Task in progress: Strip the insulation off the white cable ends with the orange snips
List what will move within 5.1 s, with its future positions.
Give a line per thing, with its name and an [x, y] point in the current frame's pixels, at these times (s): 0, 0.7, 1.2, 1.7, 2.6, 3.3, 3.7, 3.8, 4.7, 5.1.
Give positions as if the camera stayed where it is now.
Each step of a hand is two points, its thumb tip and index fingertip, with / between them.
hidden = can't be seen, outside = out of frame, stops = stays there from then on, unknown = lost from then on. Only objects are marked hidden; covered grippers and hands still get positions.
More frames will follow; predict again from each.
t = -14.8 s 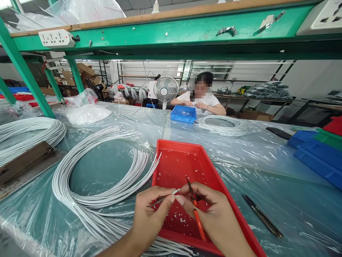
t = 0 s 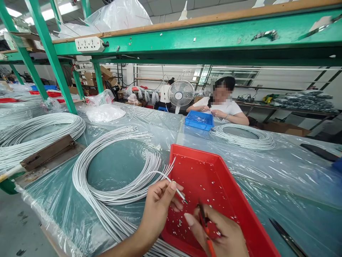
orange-handled snips: [206, 230] [236, 223] [234, 215] [230, 218] [210, 216] [232, 225] [222, 208] [224, 212] [231, 218] [232, 217]
white cable: [167, 178] [192, 199] [200, 195] [203, 197] [198, 201] [192, 197] [192, 193] [191, 192] [196, 200] [197, 201]
left hand: [177, 181]/[184, 191] [195, 205]/[201, 195] [200, 202]/[208, 196] [199, 204]/[208, 201] [192, 206]/[201, 208] [193, 199]/[195, 206] [195, 192]/[196, 204] [196, 192]/[197, 204] [199, 201]/[205, 216] [199, 205]/[208, 213]
right hand: [187, 211]/[195, 225] [210, 205]/[214, 215] [205, 203]/[207, 200] [213, 205]/[217, 213] [221, 212]/[214, 221] [218, 211]/[220, 224] [210, 194]/[221, 213] [206, 195]/[210, 209] [200, 209]/[202, 209] [202, 203]/[200, 203]

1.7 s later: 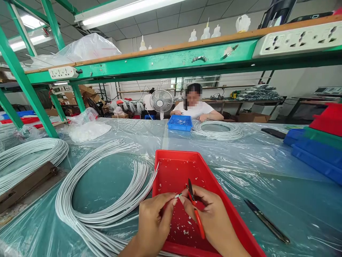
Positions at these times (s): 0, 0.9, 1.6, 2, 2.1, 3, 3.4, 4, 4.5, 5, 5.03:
orange-handled snips: [196, 208] [181, 211] [197, 214] [193, 202] [194, 205] [192, 208] [193, 207] [193, 208] [193, 210] [193, 211] [190, 213]
white cable: [175, 196] [174, 201] [169, 198] [167, 194] [167, 194] [169, 200] [170, 201] [172, 203] [170, 203] [158, 207] [158, 207]
left hand: [174, 203]/[180, 199] [169, 207]/[176, 207] [170, 200]/[173, 206] [169, 193]/[172, 204] [169, 193]/[173, 204] [171, 200]/[178, 212] [171, 204]/[180, 209] [175, 205]/[180, 219] [169, 209]/[174, 204] [170, 207]/[179, 220] [169, 204]/[180, 220]
right hand: [183, 200]/[186, 207] [189, 205]/[185, 215] [187, 205]/[190, 216] [183, 192]/[194, 206] [179, 193]/[185, 205] [169, 206]/[173, 206] [171, 201]/[172, 202] [172, 206]/[178, 208] [171, 213]/[173, 206] [180, 201]/[180, 203] [181, 203]/[180, 204]

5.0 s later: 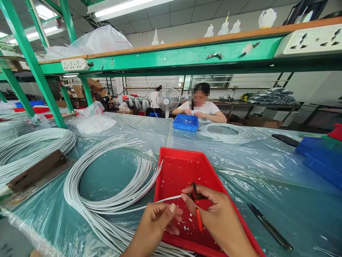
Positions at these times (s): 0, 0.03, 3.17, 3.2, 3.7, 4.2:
orange-handled snips: [197, 207] [195, 209] hidden hidden hidden [179, 220]
left hand: [175, 201]/[183, 214] [174, 198]/[183, 214] [151, 180]/[157, 195] [151, 180]/[157, 195] [151, 180]/[156, 194] [158, 187]/[163, 199]

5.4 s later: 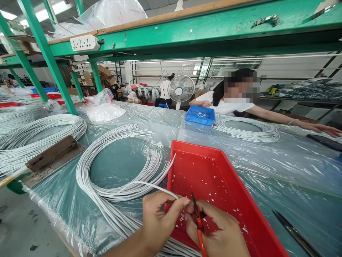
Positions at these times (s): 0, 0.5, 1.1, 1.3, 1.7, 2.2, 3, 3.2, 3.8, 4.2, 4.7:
orange-handled snips: [199, 224] [213, 207] [216, 220] [216, 216] [213, 221] [216, 217] [217, 221] [215, 222] [200, 213] [202, 213] [219, 220]
white cable: [167, 191] [167, 180] [175, 185] [180, 191] [185, 199] [188, 199] [194, 204] [194, 203] [193, 203] [192, 201] [195, 203]
left hand: [185, 197]/[189, 209] [176, 180]/[181, 192] [185, 185]/[189, 206] [189, 186]/[190, 208] [192, 194]/[196, 206] [190, 203]/[196, 200] [196, 206]/[202, 218] [195, 205]/[201, 216] [186, 211]/[193, 225] [191, 204]/[197, 218] [197, 205]/[205, 214]
right hand: [188, 215]/[188, 220] [201, 195]/[205, 203] [189, 209]/[190, 216] [193, 206]/[194, 215] [191, 206]/[200, 216] [195, 204]/[197, 204] [204, 206]/[204, 212] [207, 208]/[202, 211] [206, 207]/[199, 207] [210, 207]/[199, 204] [208, 207]/[205, 213]

